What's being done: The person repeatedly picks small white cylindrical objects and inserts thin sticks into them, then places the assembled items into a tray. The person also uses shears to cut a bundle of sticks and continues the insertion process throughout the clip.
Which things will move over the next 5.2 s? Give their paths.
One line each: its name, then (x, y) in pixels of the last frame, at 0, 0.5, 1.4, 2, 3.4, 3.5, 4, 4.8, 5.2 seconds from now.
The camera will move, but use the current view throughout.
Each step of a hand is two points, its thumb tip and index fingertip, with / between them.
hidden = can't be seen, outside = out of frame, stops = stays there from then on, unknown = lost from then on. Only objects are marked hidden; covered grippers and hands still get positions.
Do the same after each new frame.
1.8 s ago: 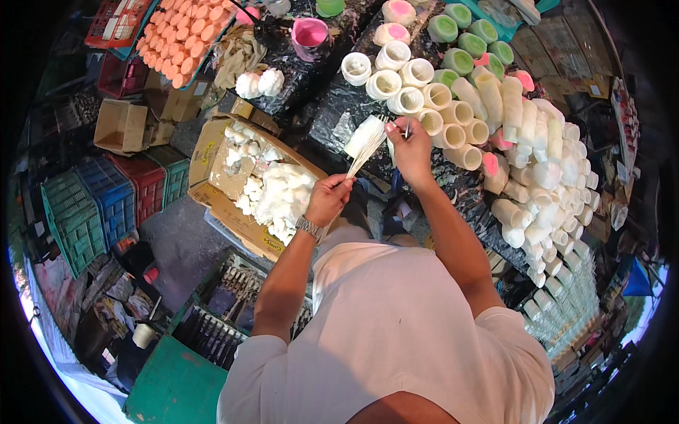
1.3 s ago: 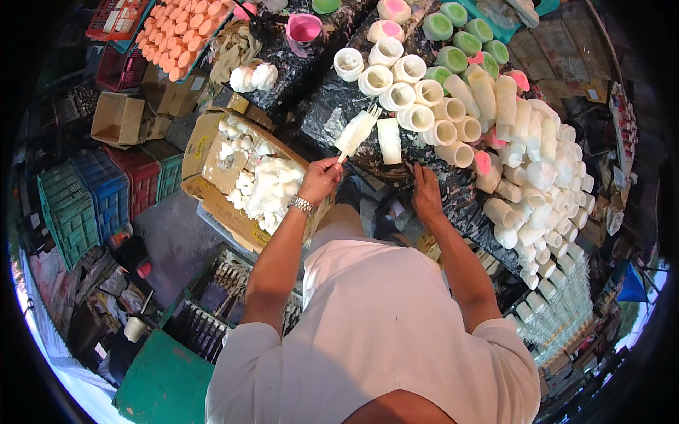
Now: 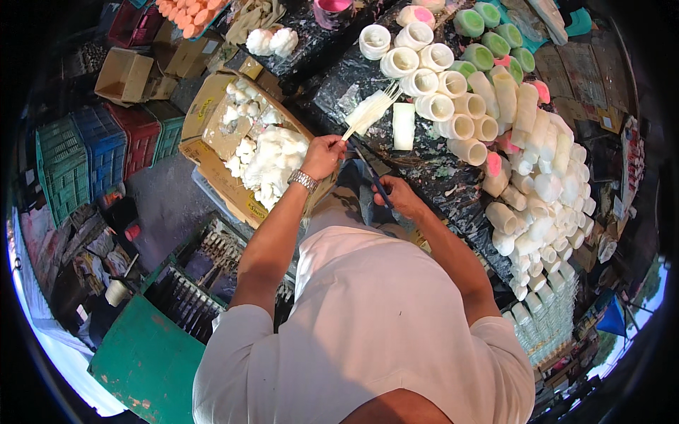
bundle of long thin wick sticks: (347, 136) (345, 136) (429, 180) (430, 178) (414, 187) (414, 186) (421, 239) (217, 59) (233, 5)
dark-handled shears: (373, 177) (359, 163) (428, 206) (433, 209) (446, 211) (456, 208) (465, 214) hidden hidden
left hand: (344, 142)/(347, 145) (344, 144)/(346, 151) (409, 178)/(404, 183) (404, 170)/(401, 175) (404, 174)/(396, 179) (403, 176)/(395, 180) (423, 197)/(424, 189) (177, 54)/(185, 41) (234, 9)/(222, 15)
right hand: (368, 198)/(379, 194) (355, 181)/(363, 175) (405, 212)/(406, 213) (402, 209)/(401, 208) (428, 224)/(439, 209) (444, 215)/(453, 201) (375, 220)/(376, 214) (338, 95)/(333, 91) (299, 26)/(297, 23)

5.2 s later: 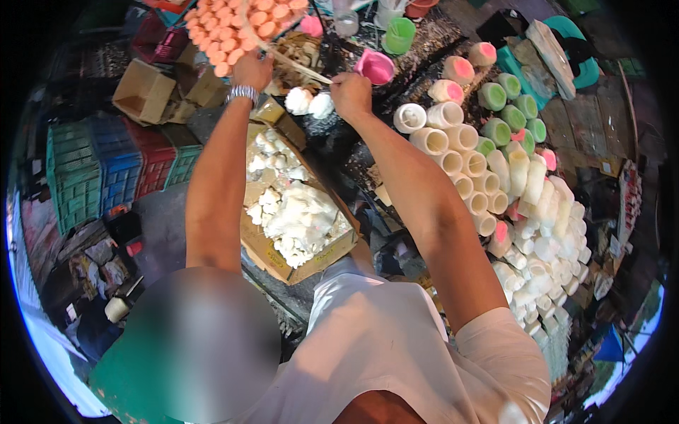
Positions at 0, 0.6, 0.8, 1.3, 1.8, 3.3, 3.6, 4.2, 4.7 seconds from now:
bundle of long thin wick sticks: (274, 54) (262, 44) stops
white cylindrical candle mold: (396, 184) (396, 184) (396, 184) (382, 193) (421, 232) (447, 264) (445, 260) (447, 256) (425, 228)
single thin wick stick: hidden hidden hidden hidden hidden (506, 279) (456, 262) (454, 255) (416, 162)
left hand: (269, 54)/(256, 57) (327, 141)/(317, 133) (387, 190)/(379, 171) (389, 193)/(382, 176) (425, 242)/(431, 218) (437, 262)/(452, 246) (436, 258)/(447, 241) (432, 254)/(448, 237) (418, 186)/(420, 196)
right hand: (335, 86)/(333, 82) (441, 256)/(442, 251) (444, 248)/(444, 243) (440, 239)/(437, 234) (456, 244)/(454, 234) (455, 273)/(456, 267) (461, 277)/(462, 268) (459, 270)/(462, 260) (492, 257)/(499, 252)

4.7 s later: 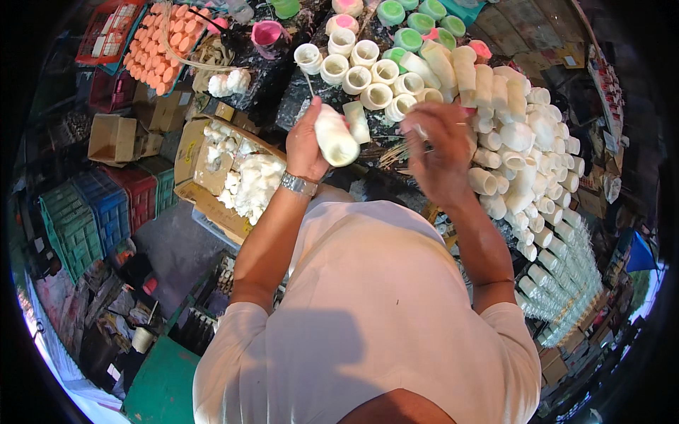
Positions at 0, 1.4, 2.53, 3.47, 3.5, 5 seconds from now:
white cylindrical candle mold: (335, 136) (323, 135) (306, 95) stops
single thin wick stick: (310, 85) (306, 121) hidden hidden hidden hidden
left hand: (319, 103)/(329, 114) (312, 118)/(313, 117) (323, 110)/(307, 95) (354, 166)/(350, 162) (356, 168)/(352, 162) (362, 123)/(349, 124)
right hand: (407, 132)/(407, 121) (355, 161)/(358, 156) (345, 149)/(346, 131) (407, 171)/(405, 166) (404, 169)/(402, 163) (389, 165)/(397, 152)

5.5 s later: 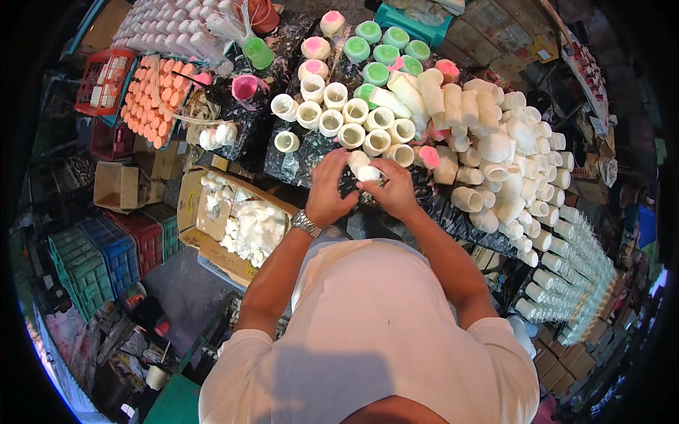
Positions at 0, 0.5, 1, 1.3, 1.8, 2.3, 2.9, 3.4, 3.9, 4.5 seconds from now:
white cylindrical candle mold: (364, 169) (353, 176) (348, 169) (343, 177) (346, 180) (347, 179) (354, 180) (352, 177) (345, 176) (339, 174)
single thin wick stick: (372, 190) (363, 185) (364, 178) (362, 176) (362, 180) (358, 179) hidden hidden hidden hidden
left hand: (359, 188)/(350, 158) (357, 183)/(350, 176) (355, 175)/(346, 158) (352, 179)/(349, 171) (350, 182)/(352, 175) (353, 182)/(351, 174) (362, 182)/(353, 169) (357, 182)/(353, 167) (355, 176)/(347, 166) (324, 152)/(340, 156)
right hand: (362, 186)/(369, 167) (350, 185)/(354, 171) (356, 182)/(366, 178) (372, 182)/(368, 176) (367, 184)/(371, 182) (365, 187)/(365, 183) (365, 193)/(364, 185) (360, 188)/(359, 181) (365, 179)/(362, 170) (347, 185)/(343, 175)

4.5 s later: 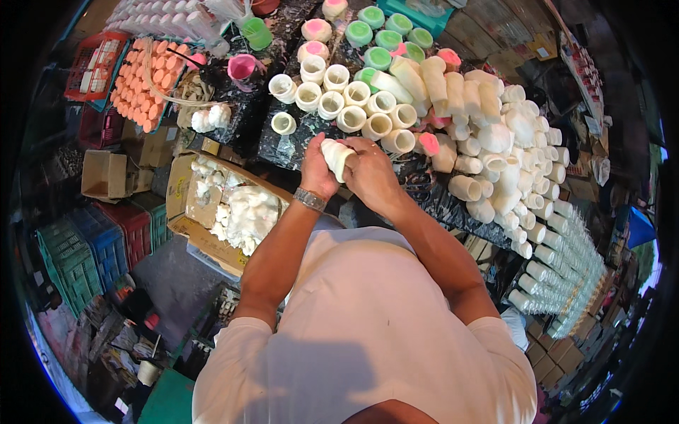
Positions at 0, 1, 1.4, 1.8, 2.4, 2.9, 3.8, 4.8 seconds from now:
white cylindrical candle mold: (337, 158) (340, 179) (350, 171) (357, 165) (369, 172) (353, 160) (331, 159) (307, 134)
single thin wick stick: hidden (325, 147) (309, 147) (327, 145) (343, 143) (319, 140) hidden hidden
left hand: (323, 134)/(339, 139) (321, 162)/(340, 164) (329, 157)/(345, 157) (344, 161)/(355, 162) (355, 164)/(366, 166) (336, 152)/(335, 139) (308, 160)/(313, 157) (304, 148)/(304, 147)
right hand: (348, 169)/(344, 158) (342, 193)/(336, 182) (354, 185)/(351, 172) (362, 172)/(356, 162) (364, 173)/(365, 155) (382, 182)/(378, 175) (334, 176)/(344, 148) (311, 144)/(318, 128)

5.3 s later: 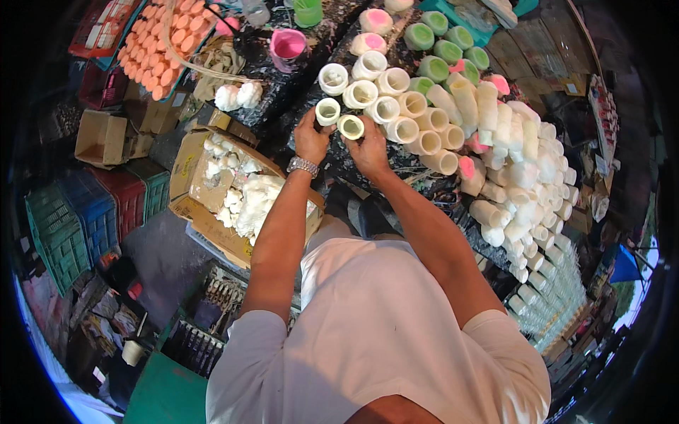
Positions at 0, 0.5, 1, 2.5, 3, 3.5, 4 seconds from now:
white cylindrical candle mold: hidden hidden hidden (354, 180) (362, 179) (397, 180) (389, 196)
single thin wick stick: hidden hidden hidden hidden (420, 183) (419, 191) (418, 202)
left hand: (334, 127)/(322, 109) (329, 161)/(316, 146) (369, 207)/(364, 195) (367, 183)/(351, 158) (364, 168)/(362, 165) (387, 195)/(396, 170) (402, 204)/(399, 185)
right hand: (344, 137)/(355, 120) (407, 160)/(421, 141) (438, 201)/(441, 197) (398, 170)/(397, 167) (414, 176)/(413, 172) (400, 193)/(402, 172) (429, 212)/(422, 199)

